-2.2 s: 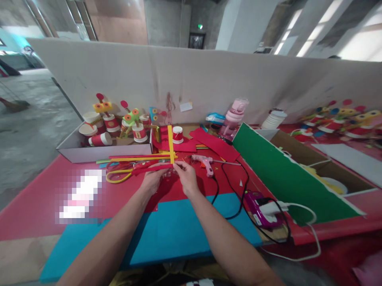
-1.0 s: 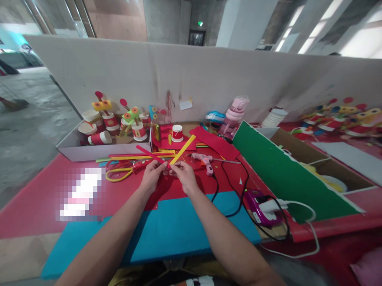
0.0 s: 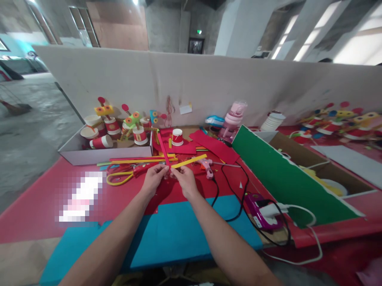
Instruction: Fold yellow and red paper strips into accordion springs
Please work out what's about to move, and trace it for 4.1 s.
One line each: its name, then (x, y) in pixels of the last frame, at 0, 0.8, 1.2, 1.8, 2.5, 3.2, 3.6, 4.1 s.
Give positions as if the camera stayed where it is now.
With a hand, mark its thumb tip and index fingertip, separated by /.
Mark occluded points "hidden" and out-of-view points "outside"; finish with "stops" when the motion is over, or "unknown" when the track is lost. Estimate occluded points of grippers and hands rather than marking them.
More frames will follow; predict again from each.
red paper strip: (164, 150) (164, 150) (163, 150) (165, 149) (166, 151) (169, 149) stops

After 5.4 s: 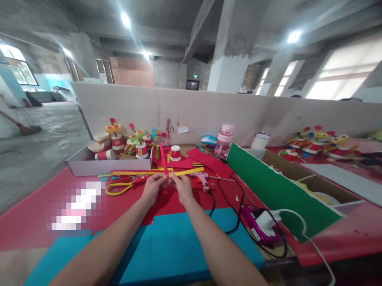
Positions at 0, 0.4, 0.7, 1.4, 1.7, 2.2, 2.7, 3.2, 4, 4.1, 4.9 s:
yellow paper strip: (188, 172) (187, 174) (174, 180) (152, 175) (152, 172) (152, 171) (159, 162) (162, 161) (159, 162) (159, 162) (165, 160)
red paper strip: (164, 160) (165, 160) (165, 159) (171, 157) (174, 159) (177, 161) (183, 167) (183, 170) (183, 168) (183, 168) (188, 173)

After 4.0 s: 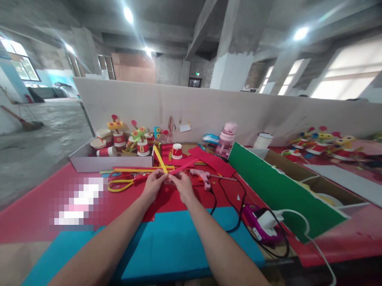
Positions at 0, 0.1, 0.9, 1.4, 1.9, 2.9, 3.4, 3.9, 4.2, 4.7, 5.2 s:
yellow paper strip: (161, 160) (161, 160) (166, 157) (167, 157) (162, 158) (161, 157) (165, 157) (167, 157) (171, 155) (173, 157) (174, 159)
red paper strip: (184, 166) (184, 166) (189, 171) (189, 170) (187, 170) (183, 168) (174, 180) (157, 186) (160, 175) (155, 177) (155, 173)
right hand: (169, 174)/(170, 175) (169, 173)/(171, 174) (171, 173)/(171, 176) (171, 174)/(171, 176) (169, 174)/(168, 177) (177, 171)/(178, 173) (170, 173)/(171, 173) stops

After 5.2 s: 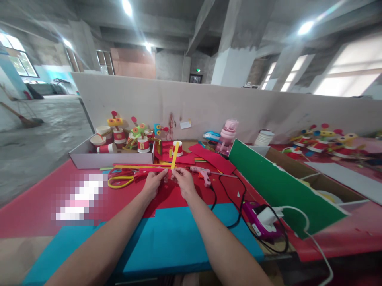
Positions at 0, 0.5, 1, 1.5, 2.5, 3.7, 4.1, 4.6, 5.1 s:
yellow paper strip: (175, 156) (180, 159) (181, 159) (185, 162) (185, 165) stops
red paper strip: (156, 170) (154, 163) (156, 162) (160, 157) stops

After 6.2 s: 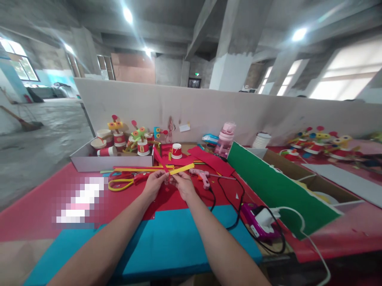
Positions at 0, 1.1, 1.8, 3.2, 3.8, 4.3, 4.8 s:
yellow paper strip: (181, 169) (159, 187) (157, 174) (161, 164) (163, 159) stops
red paper strip: (161, 160) (163, 161) (170, 157) (182, 166) (183, 170) (181, 170) (179, 170)
right hand: (171, 173)/(172, 173) (171, 171)/(170, 172) (172, 170)/(171, 171) (169, 174)/(172, 175) (169, 173)/(170, 175) (182, 166)/(182, 173) (172, 174)/(174, 174)

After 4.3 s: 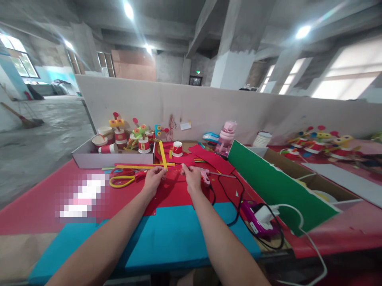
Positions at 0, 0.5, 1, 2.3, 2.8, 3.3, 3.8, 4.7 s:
yellow paper strip: (163, 156) (162, 155) (163, 160) hidden (165, 154) (167, 155) (169, 156) (172, 155)
red paper strip: (181, 168) (180, 167) (183, 166) (164, 165) (184, 164) (184, 168) (185, 167) (162, 174)
left hand: (168, 168)/(166, 172) (168, 168)/(166, 171) (171, 170)/(169, 170) (170, 161)/(170, 165) (173, 167)/(171, 169) stops
right hand: (183, 164)/(182, 171) (174, 171)/(175, 171) (172, 170)/(171, 173) unknown

